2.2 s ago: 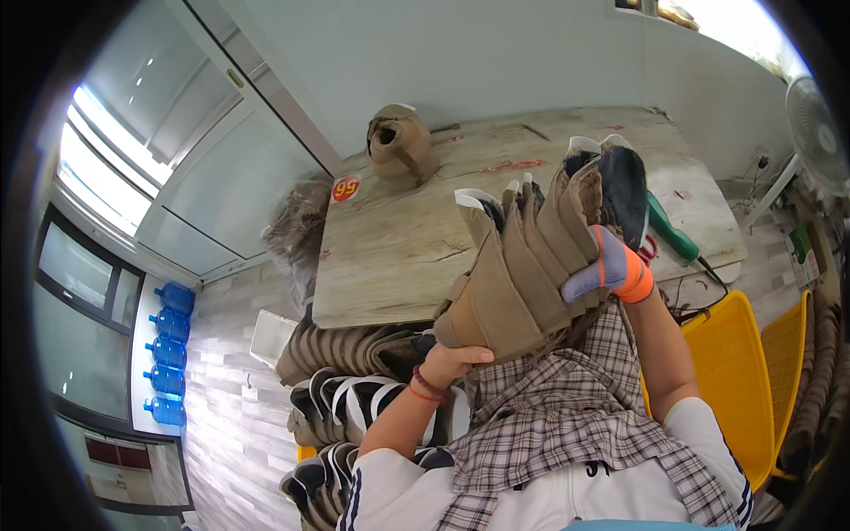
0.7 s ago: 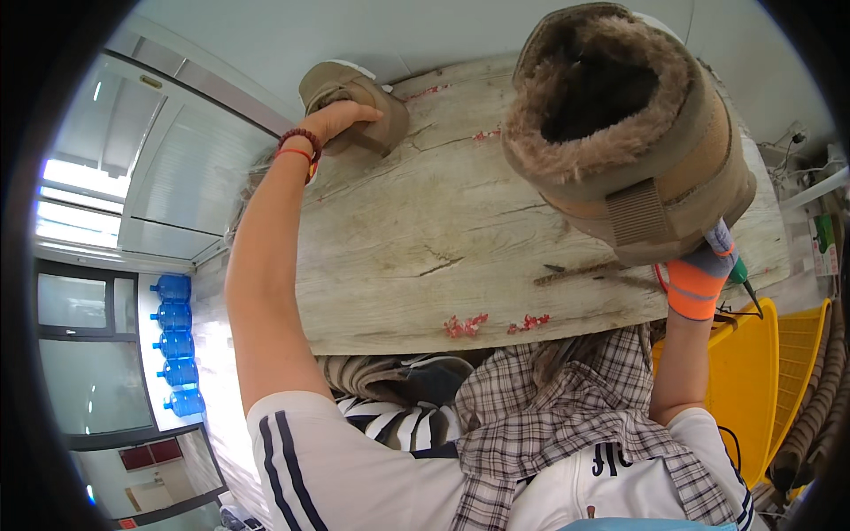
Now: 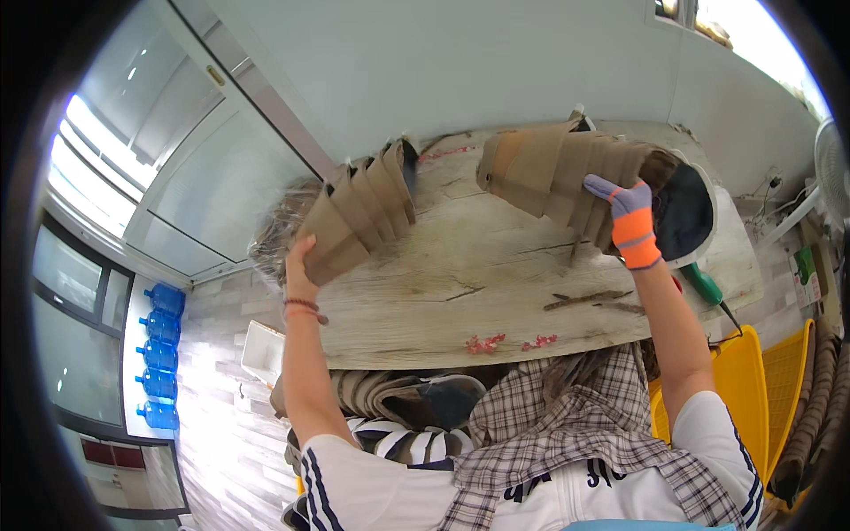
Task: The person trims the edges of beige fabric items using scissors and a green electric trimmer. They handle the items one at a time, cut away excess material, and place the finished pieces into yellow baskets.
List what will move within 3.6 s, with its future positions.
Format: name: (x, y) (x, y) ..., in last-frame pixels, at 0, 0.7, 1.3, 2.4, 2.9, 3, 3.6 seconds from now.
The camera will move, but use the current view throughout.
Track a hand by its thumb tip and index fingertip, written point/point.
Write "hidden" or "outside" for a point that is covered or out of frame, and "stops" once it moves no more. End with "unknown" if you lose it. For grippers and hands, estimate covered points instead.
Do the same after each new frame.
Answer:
stack of beige fabric shoe uppers: (591, 183) (536, 225) (545, 243) (521, 254) (512, 255) (520, 255) (530, 253)
stack of beige fabric shoe uppers: (356, 212) (396, 259) (394, 265) (388, 283) (382, 280) (389, 276) (385, 271)
left hand: (315, 237)/(326, 227) (336, 287)/(350, 270) (332, 291)/(347, 272) (332, 299)/(347, 289) (370, 280)/(365, 250) (371, 280)/(369, 248) (455, 264)/(412, 246)
right hand: (593, 178)/(596, 166) (513, 235)/(524, 217) (539, 262)/(536, 233) (510, 269)/(503, 249) (514, 277)/(512, 261) (515, 277)/(514, 261) (509, 275)/(510, 259)

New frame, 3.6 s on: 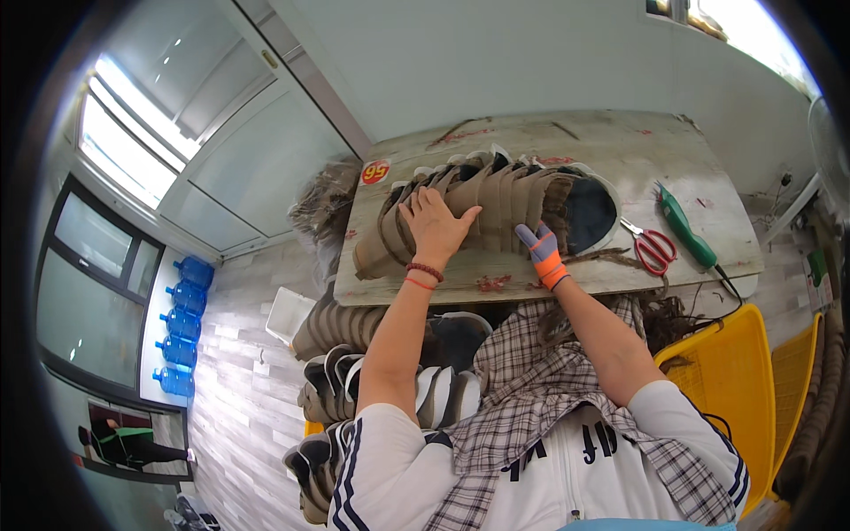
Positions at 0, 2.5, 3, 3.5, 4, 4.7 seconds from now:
stack of beige fabric shoe uppers: (534, 208) (429, 386) (421, 399) (395, 411) (407, 408) (407, 408)
stack of beige fabric shoe uppers: (412, 219) (347, 376) (348, 395) (336, 402) (332, 393) (332, 393)
yellow basket loaded with shoe uppers: (359, 405) (359, 405) (359, 405) (359, 405) (399, 436) (409, 428)
left hand: (469, 211)/(435, 194) (284, 436)/(283, 435) (449, 393)/(475, 360) (442, 398)/(457, 372) (438, 489)/(437, 485) (424, 512)/(428, 516)
right hand: (517, 229)/(519, 219) (426, 465)/(419, 441) (482, 384)/(480, 344) (462, 389)/(454, 364) (498, 312)/(499, 303) (466, 307)/(463, 310)

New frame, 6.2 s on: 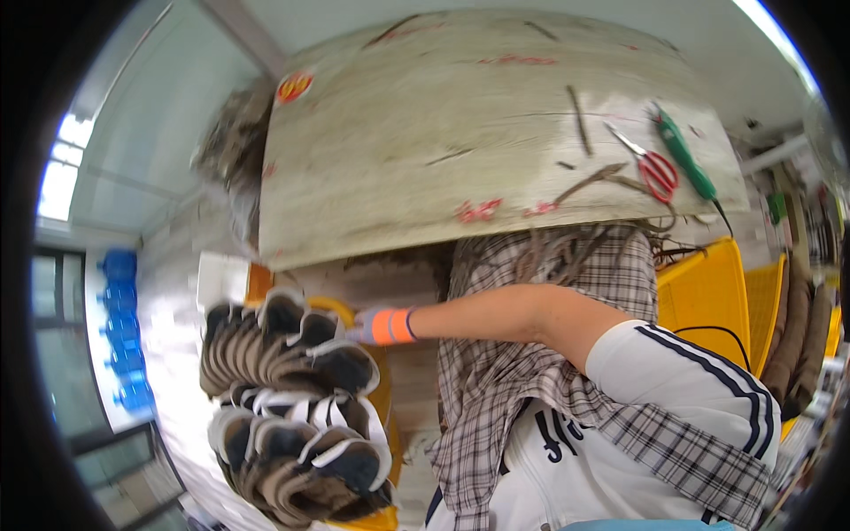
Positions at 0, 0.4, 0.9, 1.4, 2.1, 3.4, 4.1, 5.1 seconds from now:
yellow basket loaded with shoe uppers: (325, 412) (336, 330) stops
empty yellow plastic basket: (701, 305) (701, 305) (701, 305) (701, 305) (701, 305) (725, 369) (721, 341) (726, 345)
red-handled scissors: (649, 166) (649, 166) (641, 160) (653, 163) (663, 153) (683, 181) stops
green electric trimmer: (683, 155) (683, 155) (683, 155) (683, 147) (683, 151) (697, 174) stops
short brown fabric scrap strip: (541, 31) (541, 31) (541, 31) (541, 31) (656, 105) hidden hidden hidden
brown fabric scrap strip: (579, 119) (579, 119) (579, 119) (579, 119) (608, 160) hidden hidden hidden
right hand: (354, 341)/(359, 334) (626, 179)/(621, 161) (652, 181)/(656, 153) (665, 187)/(673, 154) (666, 171)/(679, 156) (629, 274)/(636, 272) (632, 274)/(641, 272) (638, 281)/(644, 275)

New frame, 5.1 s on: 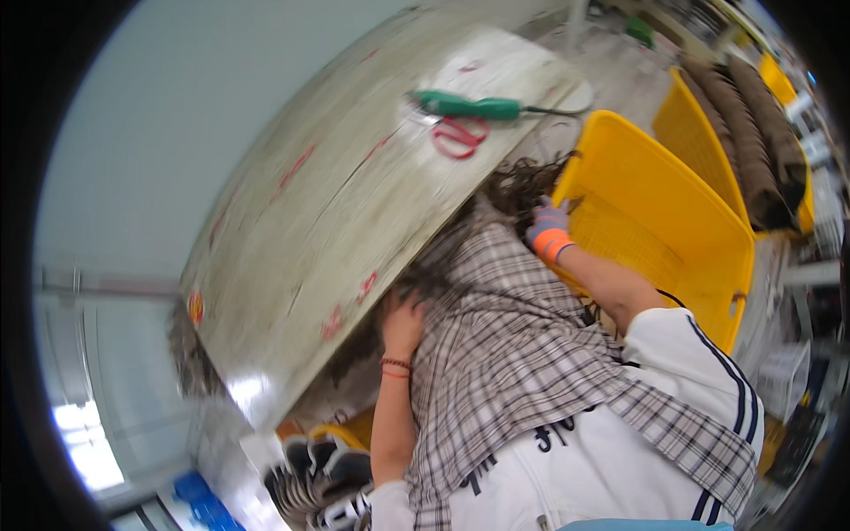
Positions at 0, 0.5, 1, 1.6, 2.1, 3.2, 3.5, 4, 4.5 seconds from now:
empty yellow plastic basket: (651, 226) (667, 225) (677, 219) (687, 234) (669, 256) (753, 278) (759, 289) (772, 316) (788, 339)
left hand: (417, 308)/(405, 292) (398, 335)/(378, 315) (446, 383)/(452, 352) (420, 322)/(438, 308) (452, 222)/(463, 220) (733, 238)/(716, 241) (741, 249)/(729, 253) (773, 293)/(760, 294) (790, 304)/(779, 297)
right hand: (533, 227)/(536, 213) (541, 233)/(543, 215) (561, 255)/(559, 237) (575, 235)/(580, 239) (563, 276)/(542, 293) (659, 346)/(651, 346) (680, 360)/(677, 357) (711, 381)/(711, 377) (750, 367)/(743, 367)

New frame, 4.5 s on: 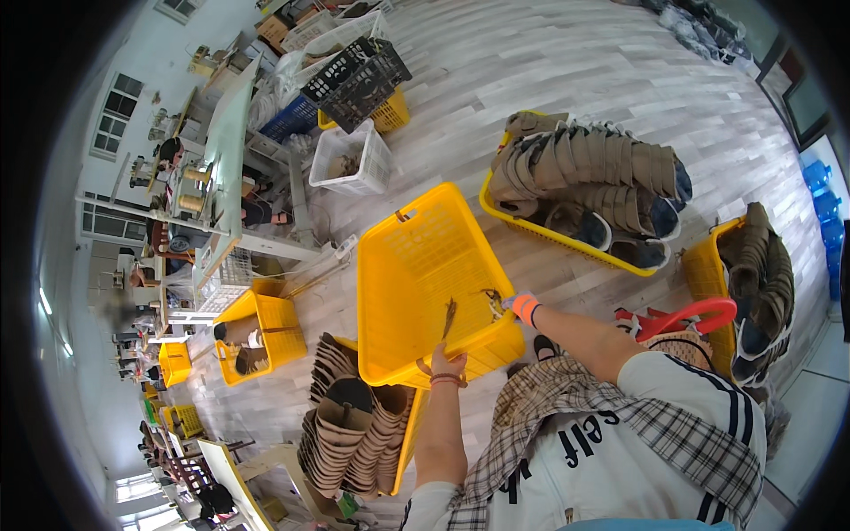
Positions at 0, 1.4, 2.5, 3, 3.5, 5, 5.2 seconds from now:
empty yellow plastic basket: (433, 285) (431, 238) (432, 244) (440, 213) (470, 157) (581, 102) (606, 109)
yellow lattice basket loaded with shoe uppers: (580, 192) (580, 192) (585, 237) (584, 275) (591, 263) stops
left hand: (444, 341)/(448, 346) (444, 295)/(448, 294) (413, 314)/(412, 312) (406, 272)/(406, 272) (429, 203)/(427, 208) (517, 84)/(518, 84) (547, 79)/(548, 78)
right hand: (505, 305)/(503, 301) (543, 239)/(533, 253) (580, 313)/(584, 309) (590, 362)/(588, 358) (585, 394)/(584, 394) (462, 297)/(461, 298) (463, 287)/(461, 283)

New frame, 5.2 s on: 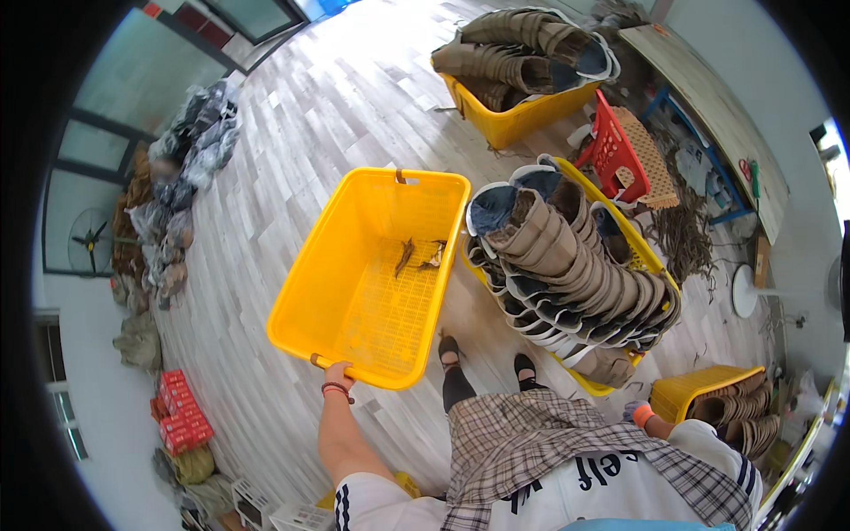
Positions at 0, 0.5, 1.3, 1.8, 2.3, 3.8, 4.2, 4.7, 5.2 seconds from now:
empty yellow plastic basket: (372, 275) (403, 195) (402, 176) stops
red plastic chair with woven cushion: (624, 157) (624, 157) (624, 157) (624, 157) (624, 157) (624, 157) (620, 154) (617, 169) (617, 180)
left hand: (350, 362)/(342, 356) (336, 269)/(337, 265) (389, 343)/(389, 339) (500, 376)/(499, 371) (603, 371)/(601, 363) (638, 261)/(621, 254) (640, 187)/(611, 193) (627, 197)/(612, 193) (633, 225)/(614, 219)
right hand: (627, 408)/(621, 409) (570, 445)/(569, 444) (544, 445)/(543, 444) (606, 469)/(601, 475) (660, 480)/(656, 486) (766, 296)/(764, 298) (772, 254)/(773, 255) (752, 194)/(751, 195) (746, 180)/(746, 181)

